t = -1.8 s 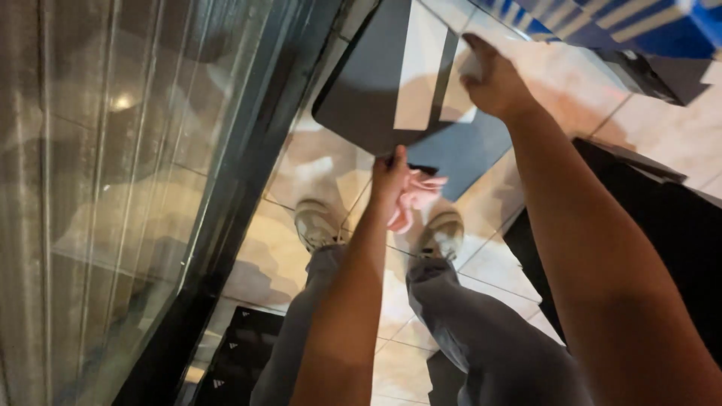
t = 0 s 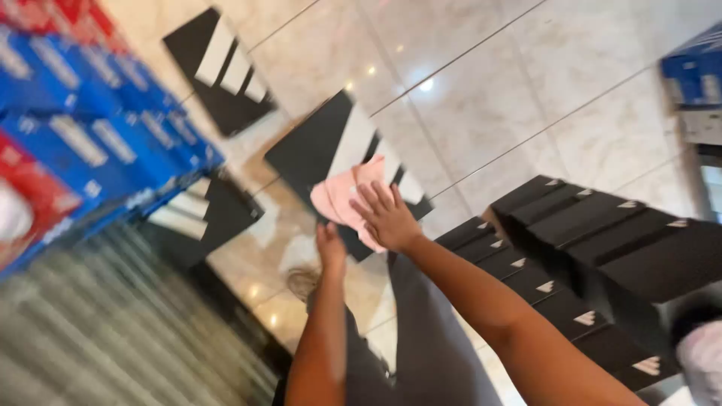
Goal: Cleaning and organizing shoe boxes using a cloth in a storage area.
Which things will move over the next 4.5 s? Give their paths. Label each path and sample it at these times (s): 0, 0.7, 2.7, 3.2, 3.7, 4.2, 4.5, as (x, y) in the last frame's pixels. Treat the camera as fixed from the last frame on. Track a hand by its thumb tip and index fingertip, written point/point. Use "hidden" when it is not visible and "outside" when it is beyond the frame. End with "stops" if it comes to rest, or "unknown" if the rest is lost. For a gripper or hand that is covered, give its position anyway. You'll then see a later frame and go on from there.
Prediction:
pink cloth: (347, 197) (357, 201) (354, 326) outside (280, 291) (295, 314) (368, 331)
black shoe box with white stripes: (347, 173) (355, 188) (366, 253) (360, 264) (355, 274) (359, 271) (351, 307)
left hand: (333, 226)/(327, 221) (339, 238)/(335, 232) (398, 316)/(404, 317) (389, 320)/(397, 321) (385, 328)/(395, 327) (388, 327)/(396, 326) (400, 355)/(407, 376)
right hand: (364, 225)/(350, 202) (370, 234)/(352, 215) (389, 294)/(379, 339) outside (285, 293)/(286, 297) (356, 308)/(323, 330) (405, 310)/(384, 335)

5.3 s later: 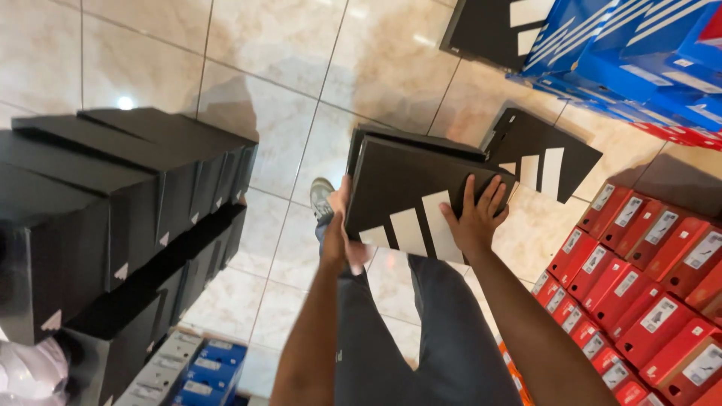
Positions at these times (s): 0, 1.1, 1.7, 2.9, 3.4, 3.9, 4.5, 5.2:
pink cloth: (347, 226) (468, 282) (486, 261) (559, 158) (540, 153) (504, 174) (513, 294) (505, 310)
black shoe box with white stripes: (426, 203) (436, 218) (442, 219) (497, 183) (510, 184) (500, 194) (450, 212) (467, 218)
left hand: (340, 204)/(342, 197) (454, 287)/(463, 290) (441, 246)/(429, 200) (439, 62)/(446, 67) (449, 66)/(453, 79) (431, 90)/(437, 91) (399, 211)/(372, 190) (405, 203)/(390, 186)
right hand: (441, 205)/(472, 177) (478, 312)/(484, 273) (494, 249)/(490, 239) (528, 164)/(579, 150) (504, 158)/(525, 141) (493, 185)/(504, 167) (522, 259)/(523, 245) (499, 266)/(504, 257)

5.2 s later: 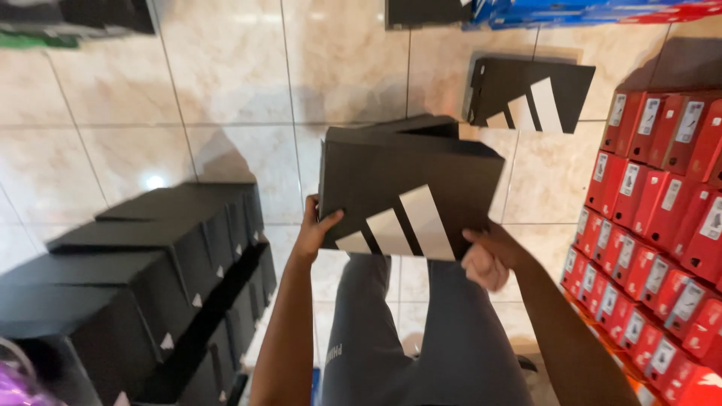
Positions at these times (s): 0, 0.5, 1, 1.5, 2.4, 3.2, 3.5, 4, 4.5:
pink cloth: (484, 267) (475, 281) (486, 150) (415, 108) (421, 43) (463, 121) (447, 122) (409, 137) (410, 138)
black shoe box with white stripes: (408, 197) (405, 184) (379, 87) outside outside outside stops
black shoe box with white stripes: hidden hidden (389, 157) (389, 157) (389, 157) (389, 157) (389, 157) (389, 157) (375, 150)
left hand: (343, 210)/(328, 199) (313, 182)/(300, 154) (294, 129)/(288, 110) (371, 14)/(355, 41) (386, 17)/outside (391, 2)/outside (388, 2)/outside (321, 149)/(295, 137) (338, 172)/(318, 159)
right hand: (457, 230)/(469, 214) (460, 247)/(466, 227) (501, 111)/(518, 91) (438, 82)/(445, 73) (447, 19)/(453, 17) (487, 109)/(490, 96) (470, 109)/(473, 98) (407, 154)/(414, 126) (406, 142)/(410, 120)

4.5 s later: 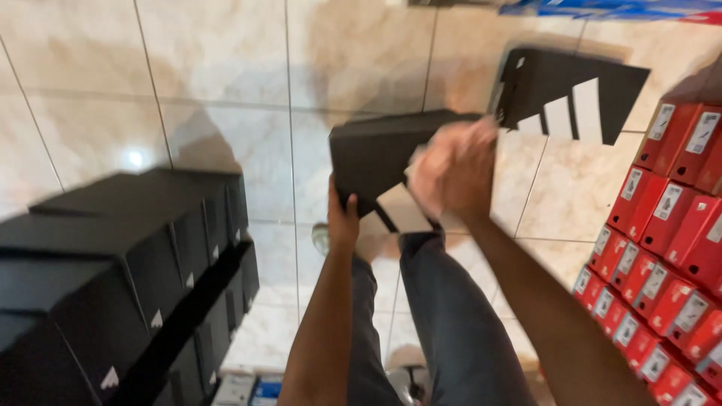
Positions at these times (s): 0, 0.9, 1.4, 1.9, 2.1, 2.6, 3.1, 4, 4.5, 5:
pink cloth: (446, 161) (370, 129) (400, 132) (453, 136) (444, 194) (487, 195) (395, 244) (359, 167) (361, 194) (453, 152)
black shoe box with white stripes: (408, 178) (412, 173) (418, 176) (416, 184) (412, 182) (419, 188) (443, 185) (434, 161) stops
left hand: (355, 195)/(332, 176) (357, 191)/(335, 174) (354, 190)/(333, 170) (356, 192)/(334, 173) (352, 194)/(330, 174) (361, 198)/(338, 180) (388, 194)/(362, 173) (359, 152)/(353, 151) (368, 190)/(348, 169) (432, 190)/(424, 178)
right hand: (440, 165)/(449, 140) (396, 141)/(379, 126) (387, 110)/(416, 136) (440, 135)/(430, 115) (433, 206)/(429, 187) (502, 197)/(498, 206) (394, 230)/(383, 232) (459, 180)/(518, 128) (460, 179)/(521, 130) (434, 211)/(437, 176)

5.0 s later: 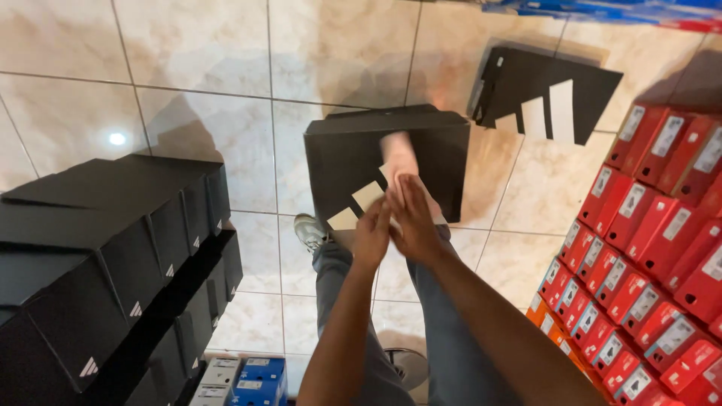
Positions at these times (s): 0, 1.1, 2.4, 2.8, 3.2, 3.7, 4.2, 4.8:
pink cloth: (402, 169) (437, 118) (509, 52) (427, 63) (349, 103) (367, 206) (494, 234) (507, 266)
black shoe box with white stripes: (388, 178) (382, 178) (406, 134) (408, 136) (409, 131) (413, 149) (403, 174) (401, 206)
left hand: (385, 206)/(379, 193) (341, 195)/(307, 177) (281, 40)/(287, 11) (294, 43)/(306, 14) (290, 54)/(305, 24) (276, 112)/(304, 97) (354, 191)/(331, 175) (339, 229)/(318, 205)
right hand: (384, 227)/(385, 193) (428, 119)/(438, 110) (470, 77)/(486, 61) (437, 83)/(424, 71) (355, 125)/(354, 113) (386, 211)/(381, 202) (483, 214)/(489, 187) (479, 236)/(479, 216)

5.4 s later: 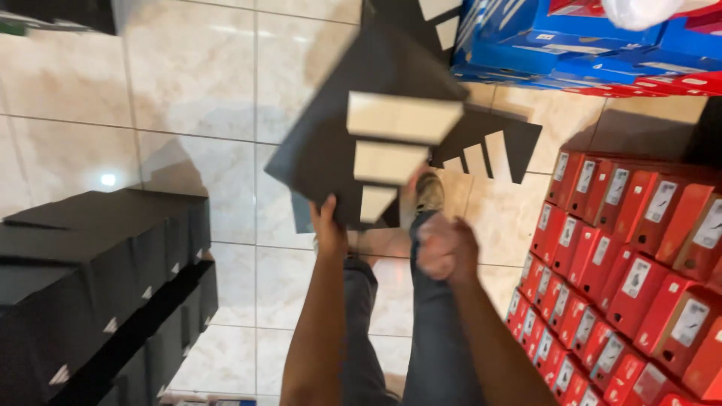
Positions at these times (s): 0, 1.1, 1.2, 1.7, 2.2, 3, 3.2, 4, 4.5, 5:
pink cloth: (438, 248) (440, 196) (440, 193) (449, 215) (418, 241) (411, 223) (405, 218) (284, 182) (312, 166) (343, 161)
black shoe box with white stripes: (370, 130) (388, 44) (389, 45) (378, 29) stops
black shoe box with gray stripes: (307, 214) (307, 214) (307, 214) (307, 214) (355, 200) (341, 192) (318, 192) (238, 205) (239, 221) (299, 273)
left hand: (331, 197)/(315, 187) (407, 56)/(388, 59) (399, 62)/(385, 64) (359, 196)/(352, 185) (337, 225)/(317, 209) (314, 210)/(302, 206) (317, 215)/(300, 208) (309, 211)/(299, 221) (307, 209)/(298, 218) (297, 207)/(293, 221)
right hand: (456, 236)/(448, 232) (455, 173)/(447, 169) (455, 170)/(448, 167) (444, 188)/(440, 183) (417, 221)/(418, 216) (394, 198)/(401, 192) (390, 191)/(406, 186) (277, 180)/(278, 178) (322, 195)/(316, 177) (349, 183)/(330, 171)

